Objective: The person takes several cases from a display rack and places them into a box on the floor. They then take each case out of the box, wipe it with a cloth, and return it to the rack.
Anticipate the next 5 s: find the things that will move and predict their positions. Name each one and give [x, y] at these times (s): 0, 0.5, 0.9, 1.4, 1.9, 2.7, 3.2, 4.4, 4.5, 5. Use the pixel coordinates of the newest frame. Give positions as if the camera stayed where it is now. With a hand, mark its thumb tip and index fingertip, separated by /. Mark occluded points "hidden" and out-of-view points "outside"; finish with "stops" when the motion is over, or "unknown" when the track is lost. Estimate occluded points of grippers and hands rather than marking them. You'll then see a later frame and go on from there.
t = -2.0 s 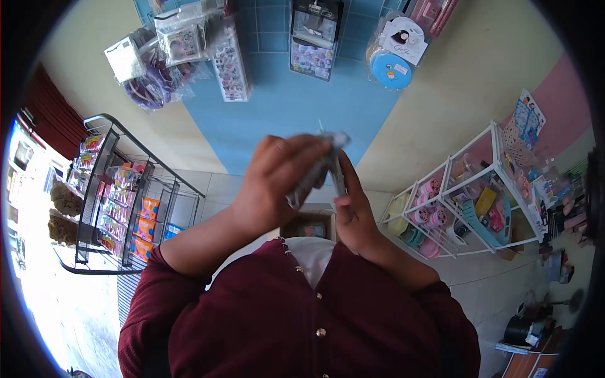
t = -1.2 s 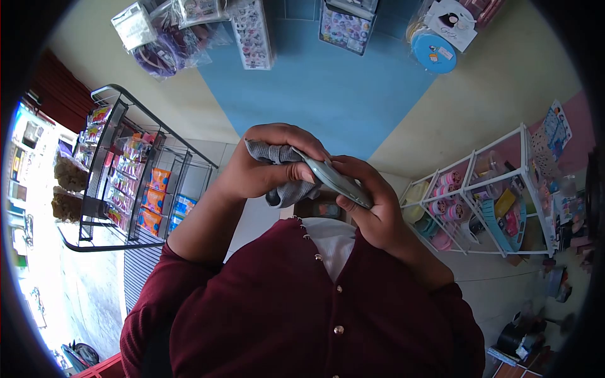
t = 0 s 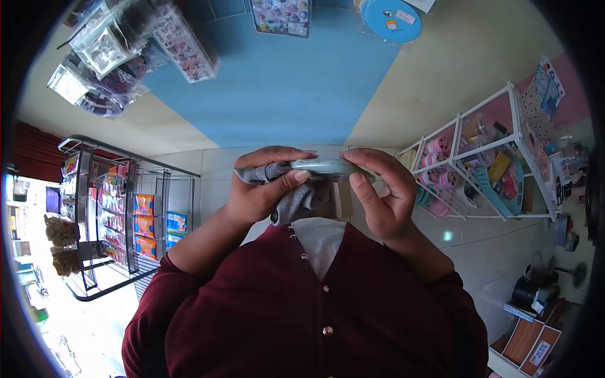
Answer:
gray cloth: [291, 192] [289, 199] [277, 169] [284, 164] [296, 185] [279, 215] [288, 203] [328, 224] [330, 230] [314, 185]
green case with beige and peach puffs: [323, 168] [324, 200] [324, 198] [327, 200] [323, 208] [321, 197] [330, 197] stops
left hand: [301, 174]/[306, 153] [301, 168]/[304, 171] [261, 140]/[275, 137] [289, 160]/[285, 145] [305, 183]/[306, 160] [305, 215]/[306, 201] [312, 213]/[314, 192] [323, 230]/[349, 213] [328, 236]/[353, 221] [318, 195]/[326, 178]
right hand: [350, 174]/[353, 156] [349, 162]/[332, 161] [345, 162]/[321, 161] [346, 159]/[303, 172] [336, 193]/[317, 153] [314, 208]/[333, 174] [335, 209]/[350, 178] [354, 158]/[315, 160] [356, 163]/[316, 164] [352, 166]/[315, 169]

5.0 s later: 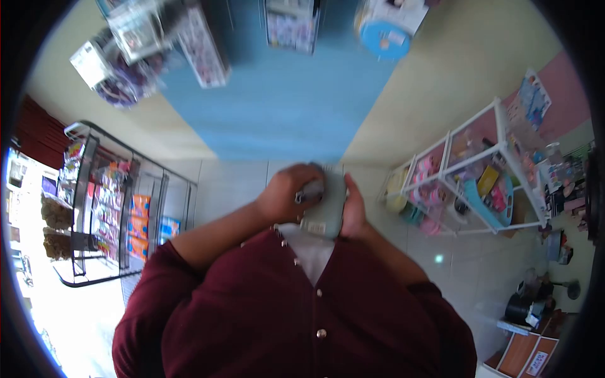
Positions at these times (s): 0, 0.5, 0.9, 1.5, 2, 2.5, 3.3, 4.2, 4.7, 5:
gray cloth: [311, 189] [318, 170] outside hidden hidden hidden [290, 197] [261, 239] [291, 238] [297, 235]
green case with beige and peach puffs: [325, 200] [341, 148] hidden hidden hidden hidden hidden hidden hidden hidden
left hand: [314, 198]/[322, 182] [340, 188]/[336, 146] unknown
right hand: [347, 175]/[312, 176] [376, 124]/[345, 108] unknown

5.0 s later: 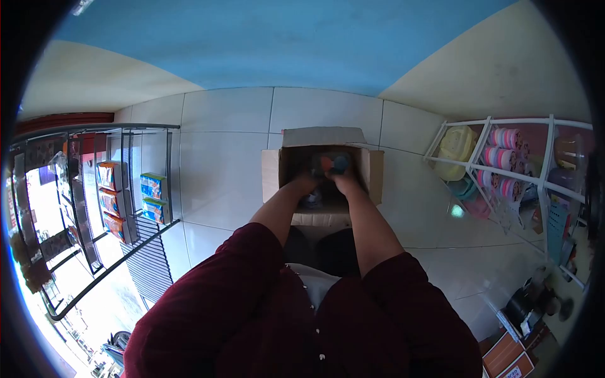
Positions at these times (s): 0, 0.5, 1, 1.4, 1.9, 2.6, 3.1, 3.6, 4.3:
gray cloth: [311, 197] [316, 196] [266, 311] hidden outside hidden hidden hidden hidden
green case with peach and blue puffs: [331, 164] [319, 180] [392, 359] outside hidden [453, 283] hidden hidden hidden
left hand: [326, 176]/[316, 170] [312, 178]/[302, 176] [360, 309]/[343, 200] unknown
right hand: [324, 173]/[333, 160] [327, 165]/[333, 171] [472, 240]/[322, 280] unknown

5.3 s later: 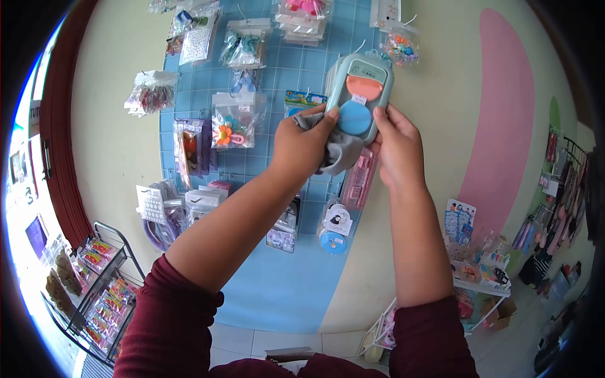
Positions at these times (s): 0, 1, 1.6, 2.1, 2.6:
gray cloth: [336, 149] [356, 143] [340, 189] [280, 324] [252, 375]
left hand: [335, 113]/[333, 111] [351, 114]/[327, 101] [337, 157]/[313, 129] [293, 322]/[290, 321] [254, 371]/[239, 357]
right hand: [379, 106]/[368, 98] [368, 92]/[376, 82] [325, 93]/[377, 80] [337, 119]/[387, 94] [327, 353]/[333, 350]

